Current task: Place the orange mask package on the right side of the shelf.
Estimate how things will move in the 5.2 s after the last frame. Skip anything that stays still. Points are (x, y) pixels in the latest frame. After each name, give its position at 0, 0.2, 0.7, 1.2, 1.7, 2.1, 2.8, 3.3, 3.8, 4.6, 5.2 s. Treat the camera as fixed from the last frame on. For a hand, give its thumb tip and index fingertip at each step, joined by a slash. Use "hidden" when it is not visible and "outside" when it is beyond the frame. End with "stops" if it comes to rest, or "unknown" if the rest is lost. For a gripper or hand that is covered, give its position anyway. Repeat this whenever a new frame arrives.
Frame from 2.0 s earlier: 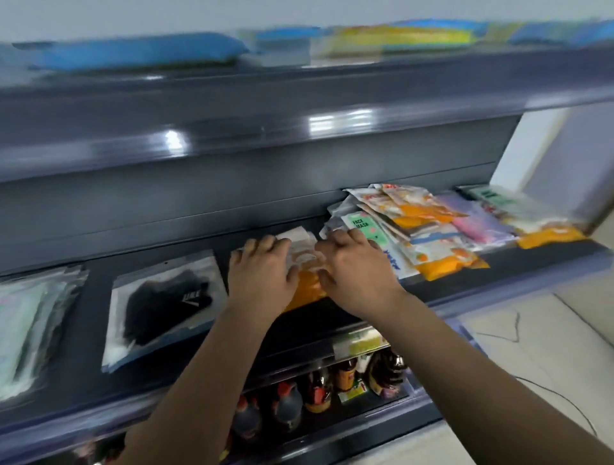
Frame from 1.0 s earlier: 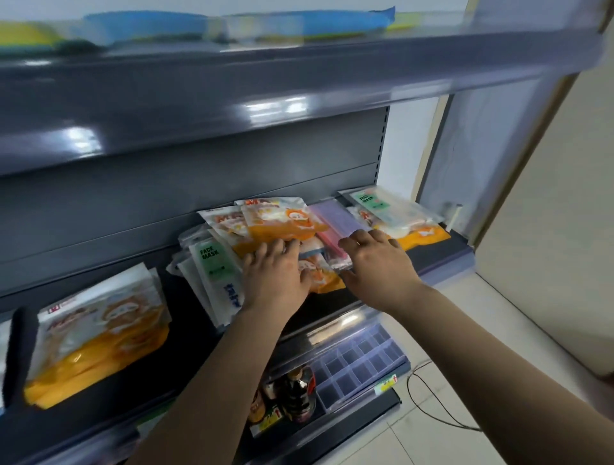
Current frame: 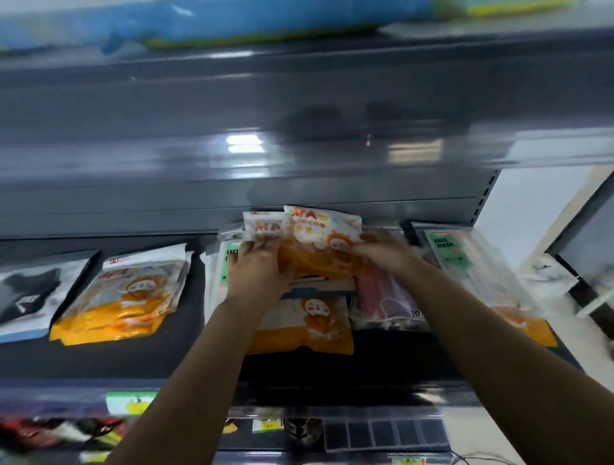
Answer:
orange cartoon mask package: (321, 241) (327, 236) (359, 233) (353, 232) (355, 222) (298, 245) (117, 287) (99, 270) (129, 277) (92, 304) hidden
orange cartoon mask package: (266, 228) (266, 228) (298, 249) (292, 253) (252, 236) (156, 273) outside outside (0, 257) (107, 252) (144, 261)
left hand: (295, 258)/(281, 228) (298, 262)/(284, 230) (281, 267)/(260, 244) (255, 258)/(254, 259) (211, 262)/(207, 260) (108, 334)/(97, 350) outside outside outside (16, 282)/outside (67, 305)/(81, 279)
right hand: (340, 248)/(348, 242) (358, 242)/(358, 234) (383, 249)/(378, 231) (376, 244)/(374, 233) (386, 238)/(394, 225) (332, 256)/(330, 234) (144, 300)/(139, 267) (112, 279)/(125, 242) (135, 267)/(147, 247) (90, 275)/(118, 250) (121, 311)/(151, 283)

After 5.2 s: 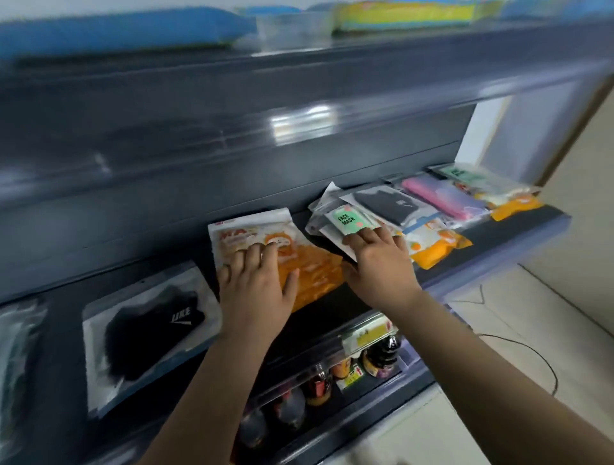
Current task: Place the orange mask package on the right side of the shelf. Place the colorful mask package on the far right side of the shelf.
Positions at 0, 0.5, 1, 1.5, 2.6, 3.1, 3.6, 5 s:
pastel face mask pack with green label: (480, 181) (480, 181) (480, 181) (480, 181) (523, 155) (516, 173) (531, 155) (377, 248)
orange cartoon mask package: (511, 203) (511, 203) (511, 203) (511, 203) (511, 203) (506, 192) (524, 175) (424, 341)
left hand: (292, 272)/(273, 255) (445, 239)/(423, 211) (528, 228)/(505, 204) (516, 193)/(492, 180) (516, 194)/(490, 184) (516, 201)/(479, 186) (522, 185)/(499, 174) (435, 377)/(390, 402)
right hand: (340, 259)/(343, 234) (471, 261)/(467, 236) (559, 227)/(546, 207) (538, 190)/(529, 174) (549, 165)/(560, 163) (543, 177)/(548, 175) (559, 167)/(572, 164) (437, 261)/(414, 221)

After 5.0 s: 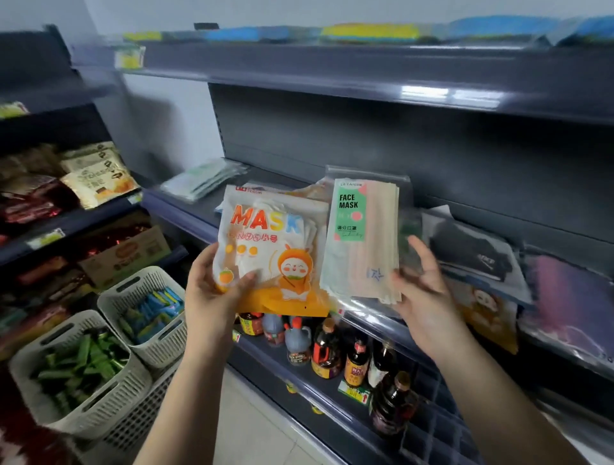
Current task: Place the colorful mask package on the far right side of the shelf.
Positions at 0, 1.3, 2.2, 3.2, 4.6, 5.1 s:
pastel face mask pack with green label: (365, 238) (191, 187) (201, 161) hidden (202, 176) (202, 176)
orange cartoon mask package: (272, 251) (111, 206) (104, 173) (161, 158) (304, 196) (324, 200)
left hand: (259, 272)/(225, 242) (90, 216)/(62, 199) (87, 181)/(66, 167) (139, 163)/(136, 147) (267, 198)/(276, 180) (294, 191)/(298, 180)
right hand: (387, 276)/(403, 236) (194, 205)/(205, 177) (192, 170)/(210, 157) (157, 165)/(164, 156) (297, 217)/(322, 197) (336, 210)/(361, 204)

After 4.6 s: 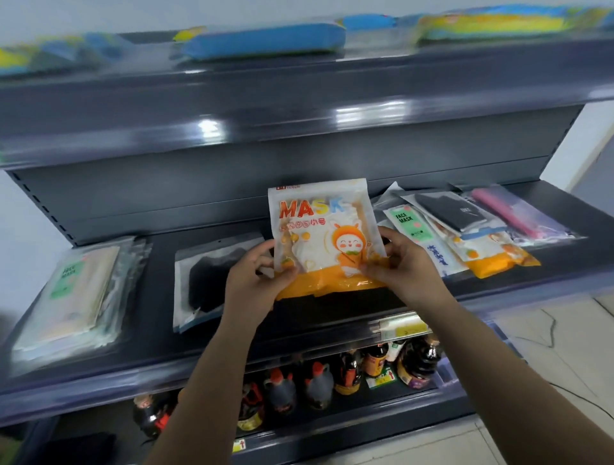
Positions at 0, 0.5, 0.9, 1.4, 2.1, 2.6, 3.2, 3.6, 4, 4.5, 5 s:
black mask package: (456, 213) (456, 213) (456, 213) (456, 213) (456, 213) (448, 210) (460, 185) (434, 226) (387, 245) (238, 258) (195, 266)
left hand: (299, 266)/(280, 237) (294, 238)/(277, 223) (365, 223)/(354, 197) (497, 229)/(476, 199) (506, 229)/(481, 210) (457, 224)/(415, 205) (468, 216)/(437, 185) (447, 268)/(409, 240) (397, 297)/(363, 271) (215, 314)/(191, 291) (162, 311)/(134, 288)
right hand: (357, 266)/(364, 228) (360, 234)/(369, 215) (404, 239)/(404, 218) (520, 265)/(517, 239) (557, 229)/(551, 222) (502, 219)/(492, 212) (506, 208)/(503, 191) (492, 241)/(486, 212) (449, 268)/(443, 228) (291, 280)/(286, 241) (230, 287)/(240, 238)

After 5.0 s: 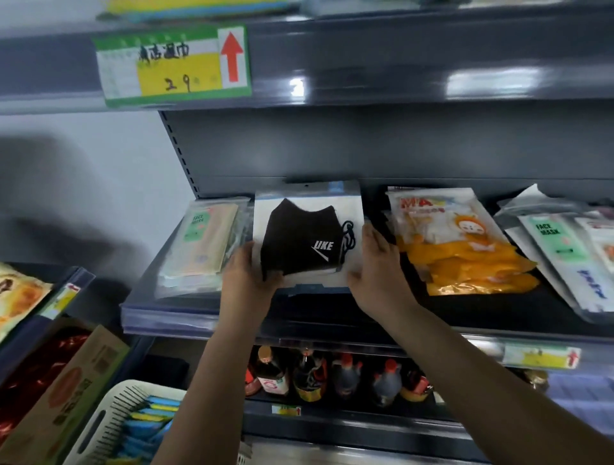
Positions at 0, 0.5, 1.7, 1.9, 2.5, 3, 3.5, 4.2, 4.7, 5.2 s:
black mask package: (307, 237) (312, 267) stops
orange rabbit mask package: (600, 240) (600, 240) outside outside outside outside (513, 204) (449, 206) stops
white face mask pack with green label: (566, 257) (566, 257) (580, 256) (593, 251) (611, 226) (483, 211) (353, 204) (342, 196) (325, 190) (234, 202)
left hand: (279, 273)/(256, 246) (359, 277)/(348, 247) (599, 298)/(560, 265) (605, 293)/(552, 245) (580, 271)/(587, 254) (460, 264)/(450, 247) (336, 252)/(322, 237) (323, 236)/(314, 222) (311, 234)/(294, 218) (220, 241)/(208, 224)
right hand: (347, 266)/(364, 218) (406, 281)/(402, 255) outside outside outside outside (542, 224)/(545, 222) (476, 204)/(506, 200) (382, 205)/(388, 181) (266, 229)/(277, 204)

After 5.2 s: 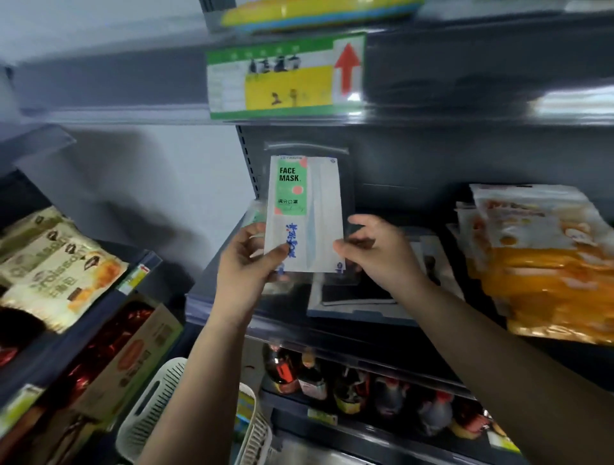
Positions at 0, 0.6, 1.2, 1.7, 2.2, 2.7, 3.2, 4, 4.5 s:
white face mask pack with green label: (305, 211) (252, 237) (258, 234) hidden hidden hidden hidden hidden hidden
left hand: (286, 248)/(276, 230) (249, 255)/(235, 261) (355, 246)/(347, 214) outside outside outside outside outside outside
right hand: (332, 240)/(344, 214) (277, 249)/(305, 226) (384, 273)/(392, 251) outside outside outside outside outside outside

